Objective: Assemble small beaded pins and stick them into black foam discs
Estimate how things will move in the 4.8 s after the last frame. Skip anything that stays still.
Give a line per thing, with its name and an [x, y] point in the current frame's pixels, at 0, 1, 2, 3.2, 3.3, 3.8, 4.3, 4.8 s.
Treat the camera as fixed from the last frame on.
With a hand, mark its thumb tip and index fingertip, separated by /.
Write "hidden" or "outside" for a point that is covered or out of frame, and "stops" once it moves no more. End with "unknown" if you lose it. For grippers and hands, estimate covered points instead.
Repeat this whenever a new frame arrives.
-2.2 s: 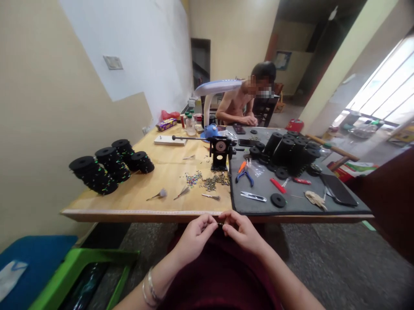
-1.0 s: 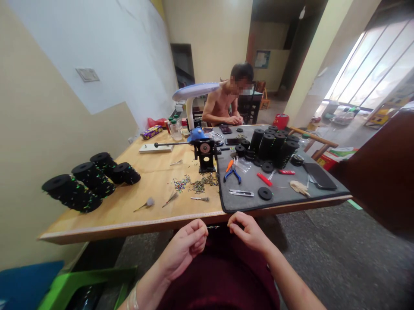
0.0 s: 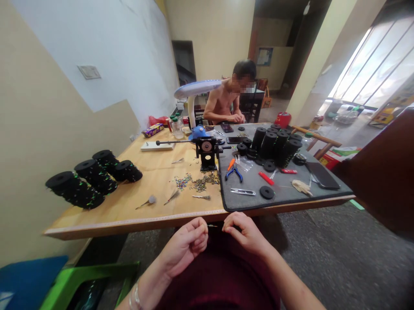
right hand: [227, 228]/[227, 234] [217, 229]/[215, 232] [216, 231]/[215, 232] [216, 231]/[215, 236] [216, 232]/[216, 237] [217, 233]/[214, 236] [214, 230]/[216, 237] [216, 234]/[214, 237]

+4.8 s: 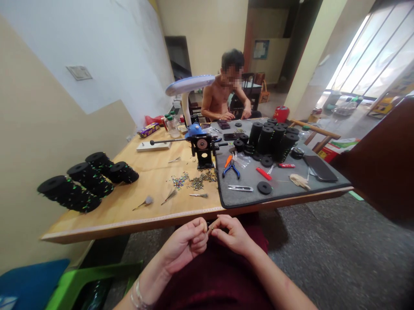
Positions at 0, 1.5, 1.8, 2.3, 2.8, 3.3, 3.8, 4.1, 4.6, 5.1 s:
thin line with green beads: [209, 227] [208, 227] [209, 228] [208, 228] [208, 226] [209, 229] [211, 234] [211, 233] [210, 247] [209, 230]
left hand: [206, 224]/[200, 234] [212, 226]/[203, 233] [209, 227]/[203, 234] [209, 225]/[203, 233] [206, 224]/[201, 231] [208, 224]/[203, 232] [210, 227]/[204, 236] [209, 227]/[204, 236] [209, 243]/[200, 250] [194, 249]/[195, 253]
right hand: [212, 231]/[211, 235] [210, 229]/[211, 231] [213, 228]/[212, 232] [212, 228]/[213, 232] [213, 227]/[213, 233] [215, 230]/[214, 234] [214, 235]/[213, 240] [216, 235]/[214, 240] [268, 186]/[271, 182] [263, 188]/[264, 186]

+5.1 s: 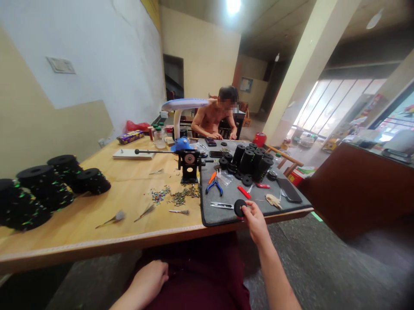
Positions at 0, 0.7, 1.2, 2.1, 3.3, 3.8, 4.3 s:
black foam disc: [240, 208] [193, 225] [194, 239] [191, 241] [192, 234] [194, 234] [198, 240]
thin line with green beads: [188, 249] [191, 219] [197, 231] [197, 249] [192, 229] [190, 233] [195, 241]
left hand: [165, 276]/[166, 281] [193, 234]/[190, 214] [190, 255]/[197, 230] [185, 248]/[192, 231] [191, 238]/[186, 232] [194, 239]/[192, 231] [195, 237]/[196, 234]
right hand: [243, 205]/[244, 204] [200, 226]/[193, 233] [202, 222]/[204, 230] [195, 234]/[199, 243] [197, 237]/[193, 234] [199, 239]/[192, 233] [200, 244]/[197, 241]

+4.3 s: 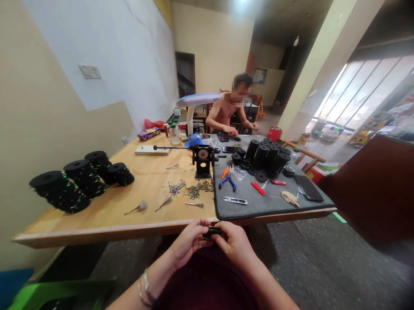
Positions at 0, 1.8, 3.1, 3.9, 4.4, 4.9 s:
left hand: [210, 229]/[211, 226] [209, 231]/[205, 225] [214, 248]/[216, 229] [215, 241]/[217, 233] [218, 237]/[216, 232] [216, 234]/[216, 234]
right hand: [215, 236]/[211, 233] [223, 226]/[223, 228] [221, 223]/[219, 231] [217, 228]/[215, 237] stops

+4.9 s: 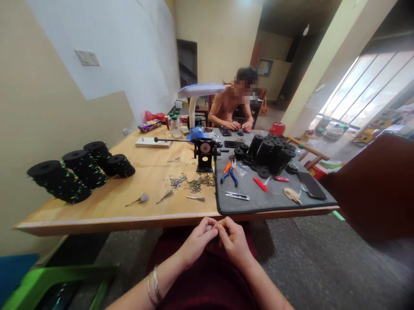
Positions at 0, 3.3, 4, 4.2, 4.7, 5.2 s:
black foam disc: [215, 234] hidden [185, 256] [183, 255] [180, 252] [177, 250]
right hand: [218, 226]/[216, 233] [169, 199]/[167, 202] [182, 185]/[179, 185] [181, 185]/[181, 186] [181, 185]/[182, 185] [184, 183]/[183, 184]

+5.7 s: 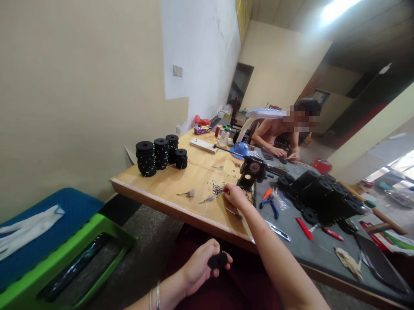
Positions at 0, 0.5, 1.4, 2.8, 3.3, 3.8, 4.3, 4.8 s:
black foam disc: [218, 260] [215, 253] [224, 259] [228, 256] [229, 260] [229, 260] [230, 264] [230, 265]
thin line with green beads: hidden [217, 245] [227, 253] [233, 256] [234, 260] [234, 260] [234, 264] [233, 264]
small beaded pin: hidden [228, 194] [267, 235] [245, 257] [235, 258] [236, 259] [236, 262] [235, 262]
left hand: [220, 250]/[217, 251] [216, 244]/[213, 246] [225, 249]/[222, 253] [230, 256]/[228, 258] [232, 260]/[230, 260] [233, 262]/[232, 261] [233, 266]/[232, 262] [233, 269]/[233, 263]
right hand: [227, 193]/[223, 192] [231, 194]/[228, 194] [270, 235]/[267, 237] [250, 259]/[250, 265] [239, 262]/[240, 268] [240, 262]/[241, 268] [239, 264]/[242, 271] [239, 267]/[241, 272]

